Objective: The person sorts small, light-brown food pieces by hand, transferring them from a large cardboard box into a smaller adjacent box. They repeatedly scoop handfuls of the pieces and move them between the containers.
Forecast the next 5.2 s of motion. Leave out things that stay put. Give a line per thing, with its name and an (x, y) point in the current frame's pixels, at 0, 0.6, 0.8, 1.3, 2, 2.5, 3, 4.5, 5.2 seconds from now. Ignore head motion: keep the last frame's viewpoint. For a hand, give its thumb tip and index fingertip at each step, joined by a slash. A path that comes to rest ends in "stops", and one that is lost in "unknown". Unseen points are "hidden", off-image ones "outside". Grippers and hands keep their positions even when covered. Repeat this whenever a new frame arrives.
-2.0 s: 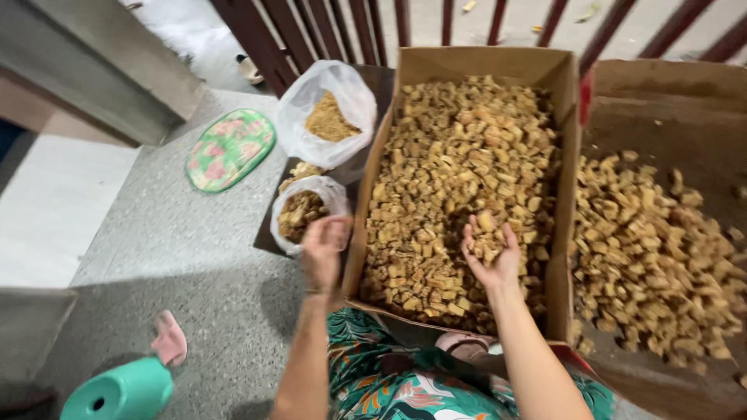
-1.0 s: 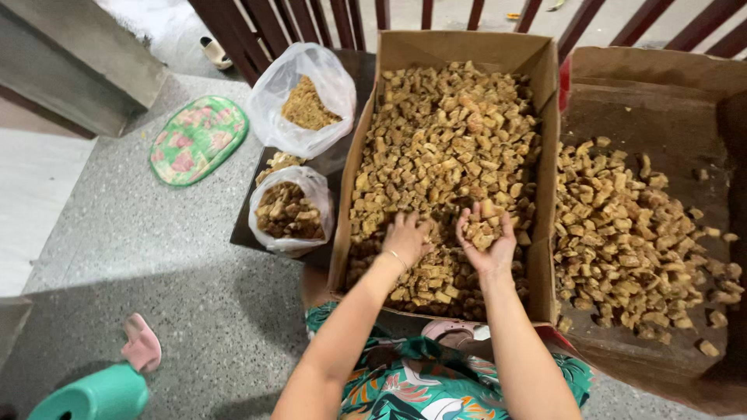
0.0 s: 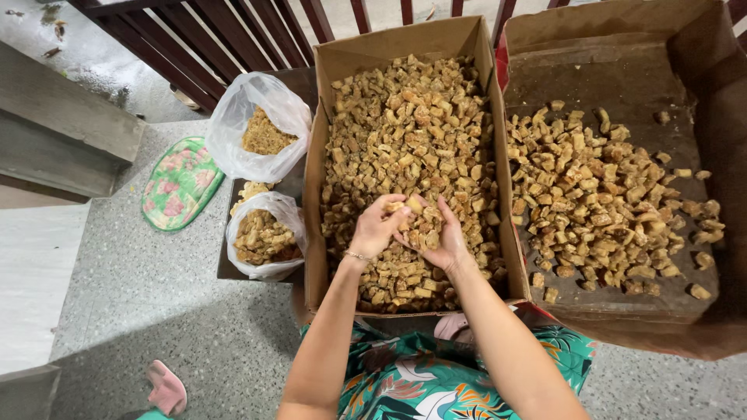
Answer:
handful of light-brown food pieces: hidden hidden hidden hidden (380, 239) (467, 232) (456, 233) (436, 235) (449, 236)
left hand: (407, 209)/(405, 198) (387, 206)/(401, 200) (396, 206)/(411, 202) (345, 226)/(365, 228) (362, 226)/(378, 220) (420, 286)/(415, 255) (395, 233)/(401, 240) (414, 223)/(416, 197) (375, 240)/(375, 232)
right hand: (441, 196)/(411, 199) (444, 197)/(415, 195) (440, 194)/(411, 196) (446, 194)/(427, 195) (555, 197)/(562, 188) (470, 209)/(461, 213) (474, 204)/(447, 200) (459, 212)/(430, 213) (454, 212)/(447, 207)

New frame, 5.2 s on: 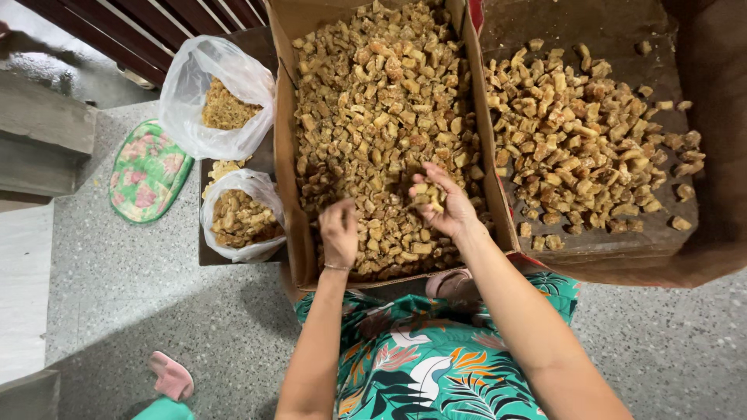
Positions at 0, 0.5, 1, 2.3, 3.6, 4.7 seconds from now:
handful of light-brown food pieces: (428, 195) (633, 139) hidden hidden hidden hidden
left hand: (354, 208)/(352, 199) (354, 207)/(351, 197) (476, 248)/(489, 232) (396, 228)/(395, 203) (398, 192)/(406, 161) (396, 178)/(396, 160)
right hand: (431, 169)/(424, 165) (608, 124)/(632, 112) (476, 184)/(480, 160) (472, 198)/(464, 180) (440, 162)/(409, 169) (446, 160)/(424, 169)

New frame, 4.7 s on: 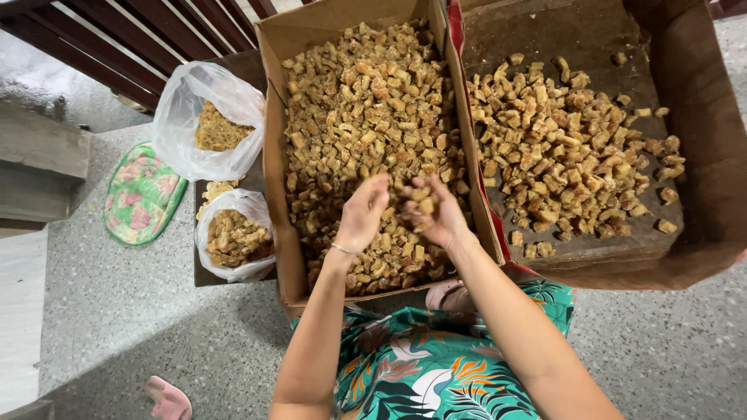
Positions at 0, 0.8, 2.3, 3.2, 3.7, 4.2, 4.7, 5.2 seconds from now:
handful of light-brown food pieces: (420, 204) (426, 201) (426, 202) (442, 198) hidden hidden hidden hidden
left hand: (386, 191)/(386, 173) (381, 200)/(385, 183) (391, 177)/(390, 170) (339, 237)/(318, 224) (370, 262)/(332, 235) (362, 255)/(327, 226) (359, 247)/(345, 225) (404, 206)/(409, 196)
right hand: (435, 172)/(414, 182) (449, 174)/(414, 175) (433, 173)/(411, 177) (449, 166)/(435, 168) (564, 126)/(579, 118) (424, 181)/(416, 185) (426, 182)/(420, 184) (430, 174)/(401, 181)

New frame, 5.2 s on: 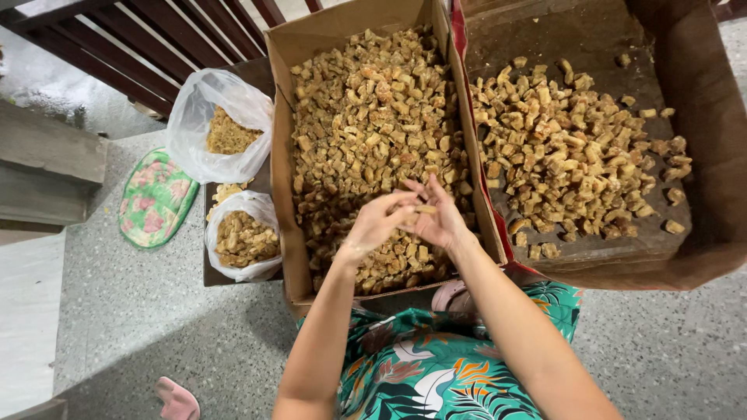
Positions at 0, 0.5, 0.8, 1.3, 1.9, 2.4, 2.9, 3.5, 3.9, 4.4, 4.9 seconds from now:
handful of light-brown food pieces: (420, 210) (421, 207) (417, 206) (430, 207) (428, 199) (428, 199) (422, 199) (432, 202) (572, 147) hidden hidden
left hand: (408, 207)/(412, 197) (400, 162)/(412, 160) (391, 157)/(417, 161) (390, 228)/(375, 206) (372, 228)/(379, 224) (410, 201)/(417, 195) (402, 189)/(403, 180) (348, 222)/(348, 214) (358, 222)/(349, 210) (458, 200)/(446, 155) (429, 225)/(420, 190)
right hand: (433, 176)/(405, 183) (442, 172)/(405, 178) (438, 174)/(404, 181) (427, 192)/(419, 177) (454, 170)/(414, 170) (455, 170)/(414, 171) (450, 172)/(411, 171) (439, 174)/(423, 175) (556, 127)/(554, 133) (523, 165)/(529, 151) (449, 173)/(447, 169)

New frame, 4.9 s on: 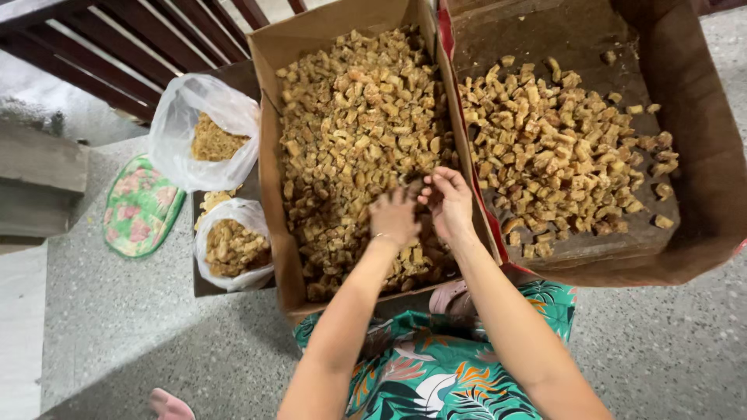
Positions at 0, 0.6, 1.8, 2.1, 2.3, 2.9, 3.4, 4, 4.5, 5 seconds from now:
handful of light-brown food pieces: hidden hidden (421, 198) (422, 204) (423, 204) (417, 208) (419, 203) (417, 202) (466, 182) hidden
left hand: (421, 227)/(410, 193) (372, 242)/(370, 230) (381, 190)/(382, 179) (395, 258)/(395, 234) (372, 265)/(370, 240) (376, 220)/(391, 207) (410, 178)/(416, 167) (365, 201)/(367, 192) (408, 229)/(406, 214) (438, 262)/(464, 253)
right hand: (439, 175)/(437, 171) (439, 179)/(437, 174) (438, 176)/(407, 169) (436, 179)/(415, 172) (442, 175)/(419, 177) (436, 177)/(407, 181) (435, 176)/(406, 180) (438, 175)/(412, 168) (486, 151)/(463, 155) (541, 159)/(566, 140)

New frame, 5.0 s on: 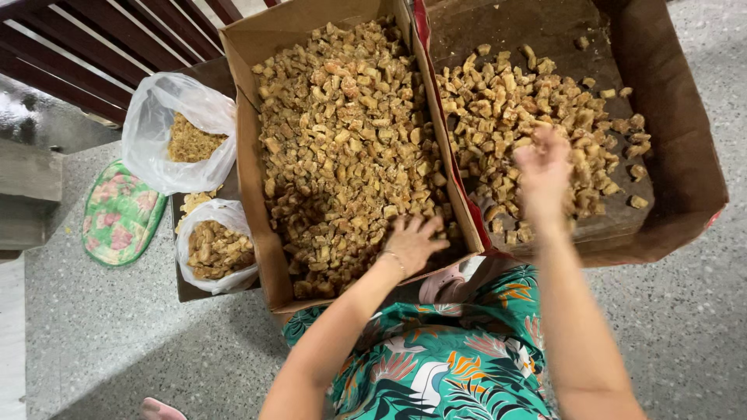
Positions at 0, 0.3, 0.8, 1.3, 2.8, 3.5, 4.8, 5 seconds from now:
handful of light-brown food pieces: hidden hidden (343, 205) (372, 197) (381, 200) (398, 194) (372, 215) (378, 211)
left hand: (423, 253)/(449, 242) (367, 252)/(396, 234) (324, 175)/(337, 189) (353, 172)/(368, 175) (358, 186)/(372, 190) (360, 204)/(363, 202) (374, 236)/(370, 173) (368, 234)/(375, 171)
right hand: (516, 144)/(540, 124) (417, 211)/(412, 191) (391, 173)/(377, 181) (403, 168)/(370, 171) (406, 168)/(374, 178) (413, 165)/(392, 174) (383, 179)/(367, 195) (390, 177)/(370, 193)

